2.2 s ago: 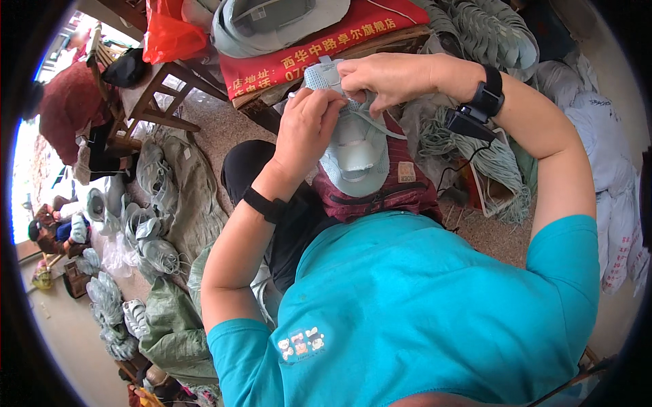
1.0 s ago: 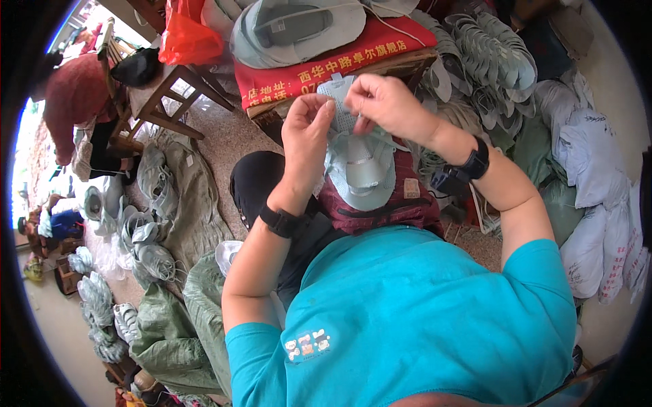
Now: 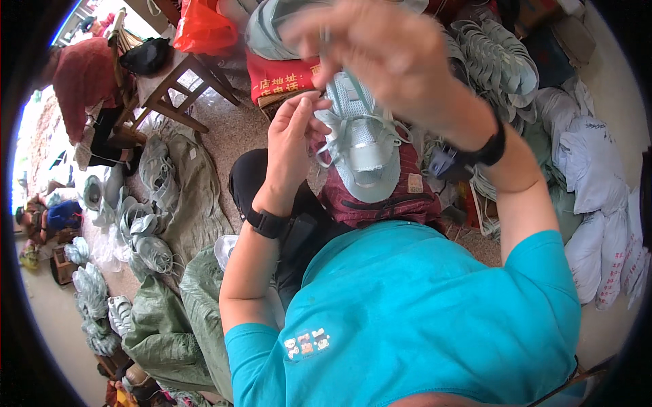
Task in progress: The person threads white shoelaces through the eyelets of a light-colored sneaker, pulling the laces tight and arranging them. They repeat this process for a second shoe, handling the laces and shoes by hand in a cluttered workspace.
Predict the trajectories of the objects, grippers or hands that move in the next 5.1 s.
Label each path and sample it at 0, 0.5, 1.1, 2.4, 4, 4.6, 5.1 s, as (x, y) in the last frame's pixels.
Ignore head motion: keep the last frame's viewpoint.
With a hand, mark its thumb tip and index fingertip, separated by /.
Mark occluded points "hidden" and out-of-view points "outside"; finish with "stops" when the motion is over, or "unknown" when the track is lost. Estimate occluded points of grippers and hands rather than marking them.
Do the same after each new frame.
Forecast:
light blue-gray sneaker upper: (362, 137) (362, 137) (361, 139) (362, 155) (360, 137) stops
pale flat shoelace: (341, 122) (429, 141) (334, 122) (342, 104) (306, 62) (343, 119) (358, 120)
left hand: (305, 99)/(317, 94) (405, 217)/(393, 249) (309, 95)/(318, 116) (329, 42)/(353, 67) (243, 41)/(277, 49) (141, 153)/(142, 146) (137, 174)/(139, 164)

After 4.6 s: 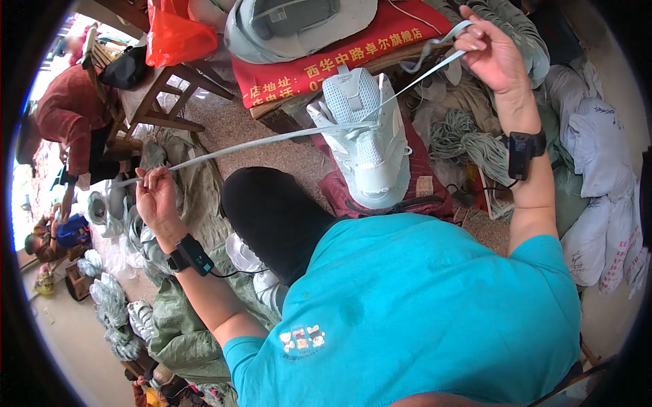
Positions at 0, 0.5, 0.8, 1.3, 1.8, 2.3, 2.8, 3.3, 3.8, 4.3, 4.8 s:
light blue-gray sneaker upper: (365, 140) (365, 140) (365, 140) (365, 140) (365, 140) (365, 140) (368, 140) (366, 141) (364, 141) (365, 142) (362, 171)
pale flat shoelace: (346, 127) (363, 121) (356, 123) (357, 124) (362, 124) (360, 128) (362, 122) (357, 123) (358, 120) (360, 122) (337, 132)
left hand: (137, 175)/(137, 169) (138, 193)/(138, 182) (250, 124)/(264, 114) (306, 126)/(321, 126) (328, 135)/(343, 147) (337, 144)/(339, 160) (332, 148)/(326, 148) (325, 132)/(325, 116) (333, 130)/(325, 126) (335, 119)/(337, 128) (299, 71)/(308, 75)
right hand: (478, 15)/(464, 10) (551, 91)/(548, 81) (456, 80)/(446, 81) (392, 110)/(395, 121) (388, 121)/(405, 132) (382, 109)/(396, 111) (380, 113)/(382, 97) (402, 111)/(383, 97) (383, 113)/(384, 102) (367, 93)/(373, 102) (336, 118)/(336, 127)

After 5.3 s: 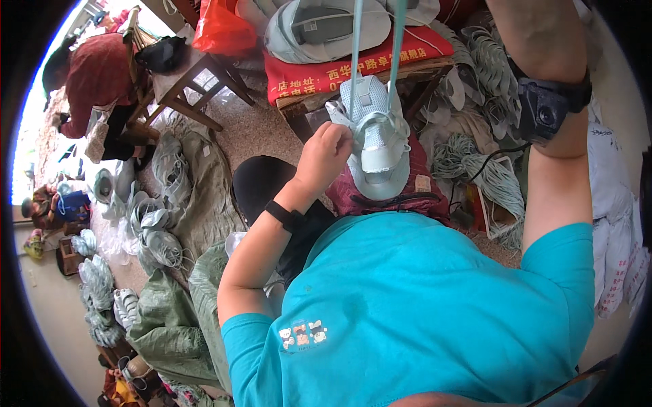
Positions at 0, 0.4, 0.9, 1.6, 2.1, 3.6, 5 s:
pale flat shoelace: (375, 114) (378, 108) (361, 110) (365, 118) (371, 122) stops
left hand: (350, 141)/(346, 135) (355, 129)/(354, 116) (226, 72)/(248, 85) (176, 128)/(186, 117) (233, 108)/(243, 105) (340, 129)/(341, 116) (350, 116)/(348, 112)

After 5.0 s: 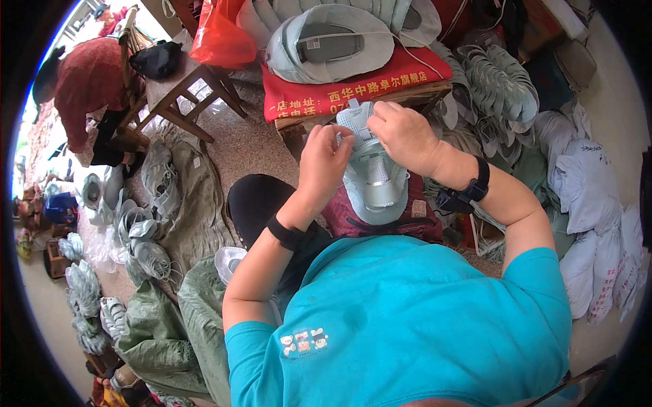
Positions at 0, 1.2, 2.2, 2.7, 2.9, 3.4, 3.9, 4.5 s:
light blue-gray sneaker upper: (373, 165) (369, 165) (368, 188) (372, 168) (371, 168) (371, 164) stops
pale flat shoelace: (367, 146) (346, 153) (360, 211) (371, 151) (369, 151) (373, 136) (365, 139) (363, 141)
left hand: (348, 140)/(345, 135) (302, 145)/(311, 144) (354, 141)/(352, 133) (349, 140)/(347, 134) (355, 140)/(352, 136) (354, 144)/(350, 138) (286, 136)/(286, 134) (281, 150)/(288, 146)
right hand: (378, 129)/(379, 127) (360, 138)/(359, 130) (340, 172)/(338, 163) (382, 135)/(382, 124) (380, 136)/(381, 126) (424, 84)/(426, 81) (487, 88)/(489, 89) (381, 121)/(379, 114)

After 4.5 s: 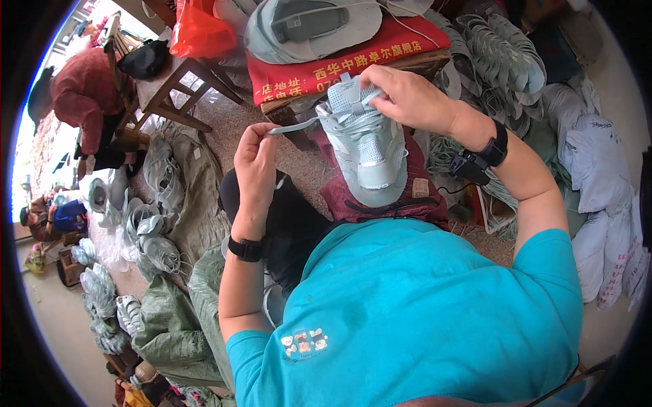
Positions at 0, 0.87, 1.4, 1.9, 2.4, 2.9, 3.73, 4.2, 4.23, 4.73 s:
left hand: (269, 135)/(277, 129) (231, 122)/(232, 110) (225, 135)/(225, 126) (325, 124)/(327, 130) (327, 122)/(316, 124) (332, 124)/(329, 112) (331, 120)/(326, 116) (333, 115)/(334, 121) (331, 111)/(333, 117) (308, 77)/(316, 75)
right hand: (372, 95)/(370, 88) (440, 57)/(431, 59) (442, 87)/(436, 76) (391, 103)/(392, 108) (396, 104)/(399, 100) (396, 104)/(385, 92) (371, 94)/(381, 100) (376, 101)/(375, 95) (375, 100)/(375, 94) (339, 87)/(336, 91)

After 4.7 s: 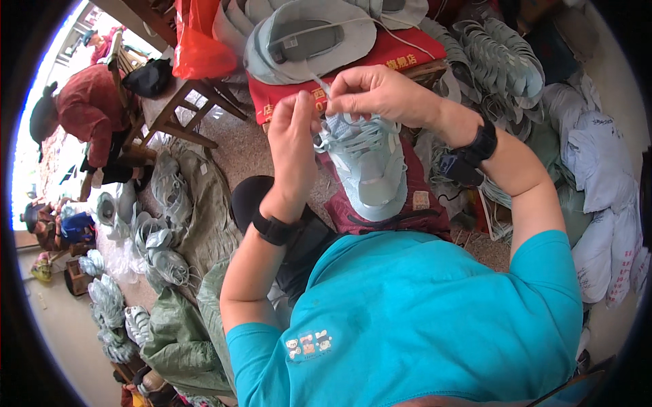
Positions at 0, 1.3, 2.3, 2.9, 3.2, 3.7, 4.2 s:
left hand: (307, 97)/(315, 95) (314, 132)/(323, 137) (320, 139)/(321, 145) (324, 137)/(323, 133) (326, 135)/(321, 135) (321, 140)/(325, 131) (326, 131)/(320, 133)
right hand: (336, 107)/(334, 111) (390, 105)/(390, 106) (391, 108)/(380, 96) (380, 111)/(386, 110) (373, 113)/(380, 112) (355, 77)/(359, 77) (369, 115)/(373, 107)

